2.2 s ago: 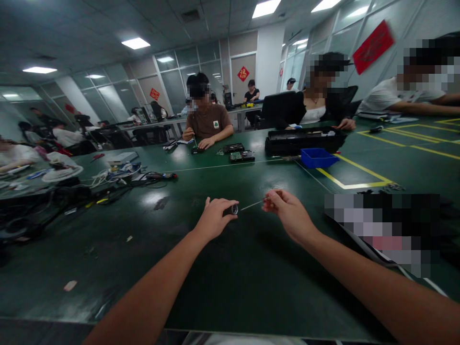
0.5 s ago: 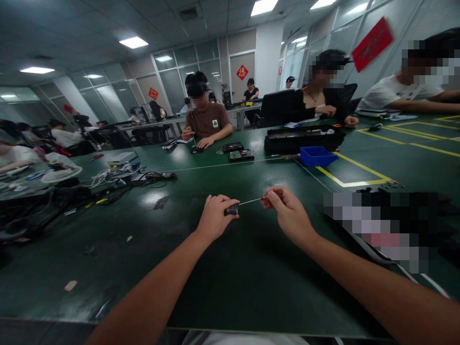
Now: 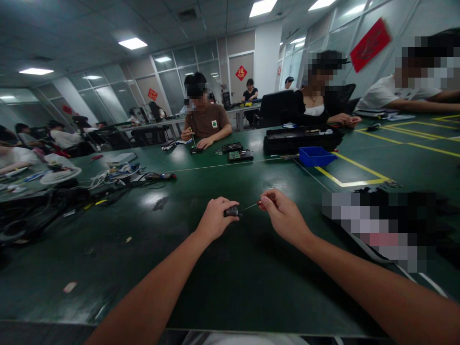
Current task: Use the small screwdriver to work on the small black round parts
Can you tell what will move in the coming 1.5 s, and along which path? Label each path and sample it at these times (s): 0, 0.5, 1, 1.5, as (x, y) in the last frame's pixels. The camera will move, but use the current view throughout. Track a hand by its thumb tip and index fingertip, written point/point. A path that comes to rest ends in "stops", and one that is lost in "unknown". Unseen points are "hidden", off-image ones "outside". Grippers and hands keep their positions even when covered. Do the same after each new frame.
small screwdriver: (259, 203) (263, 197) stops
black cylindrical housing with silver rim: (231, 211) (225, 202) (250, 217) (215, 200)
small black round insert: (240, 215) (251, 218) hidden hidden
left hand: (236, 218)/(239, 205) (236, 205)/(232, 200) (256, 223)/(254, 217) (226, 200)/(227, 202)
right hand: (263, 196)/(260, 199) (269, 192)/(265, 194) stops

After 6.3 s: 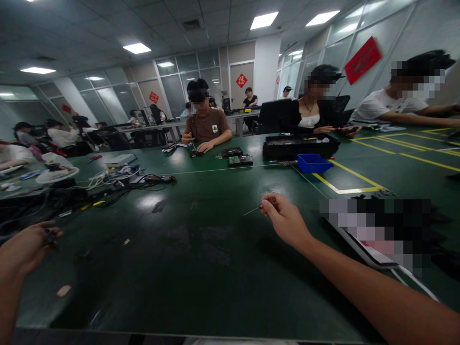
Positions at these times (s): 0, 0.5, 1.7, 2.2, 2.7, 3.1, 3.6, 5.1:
black cylindrical housing with silver rim: (51, 237) (168, 195) (234, 214) stops
left hand: (65, 228)/(68, 222) (171, 197)/(177, 184) (240, 220)/(243, 207) (241, 220)/(243, 207) (241, 220)/(243, 208) (242, 221)/(244, 209) (241, 221)/(243, 208) (242, 219)/(242, 206)

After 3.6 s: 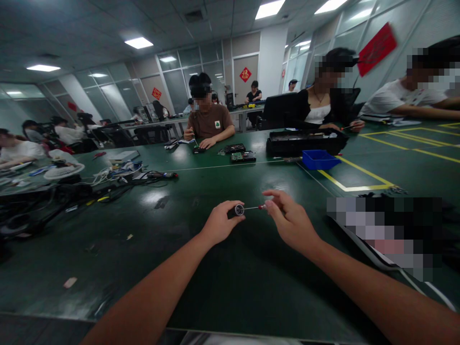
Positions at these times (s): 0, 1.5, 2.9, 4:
small screwdriver: (262, 207) (262, 204) (262, 202) (268, 197)
right hand: (266, 201)/(260, 197) (269, 198)/(264, 199) (271, 193)/(267, 196) (274, 190)/(271, 192)

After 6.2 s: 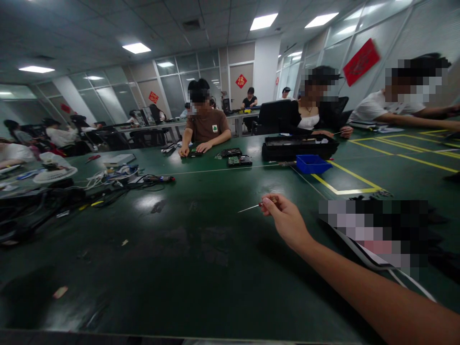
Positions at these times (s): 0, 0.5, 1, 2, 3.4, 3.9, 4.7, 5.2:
small screwdriver: (259, 205) (258, 205) (259, 204) (262, 212) (255, 212) (254, 214) (260, 206) (258, 207)
right hand: (263, 198)/(261, 201) (263, 198)/(260, 201) (263, 198)/(260, 201) (264, 198)/(263, 207) (259, 212)/(252, 209) (257, 213)/(251, 211) (266, 195)/(264, 202) (263, 199)/(260, 203)

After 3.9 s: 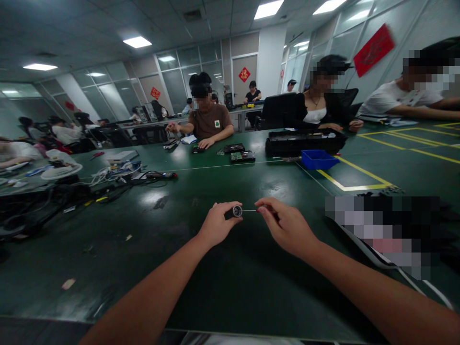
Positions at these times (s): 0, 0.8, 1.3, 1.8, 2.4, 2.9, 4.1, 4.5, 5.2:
small screwdriver: (257, 211) (264, 202) (262, 204) (259, 208) (259, 210) (263, 202) (259, 211) (259, 211) (260, 203)
right hand: (260, 209)/(254, 207) (270, 191)/(267, 198) (266, 196)/(264, 199) (261, 208)/(258, 206) (262, 208)/(255, 202) (269, 191)/(266, 197) (262, 203)/(258, 210) (262, 205)/(257, 205) (266, 194)/(263, 199)

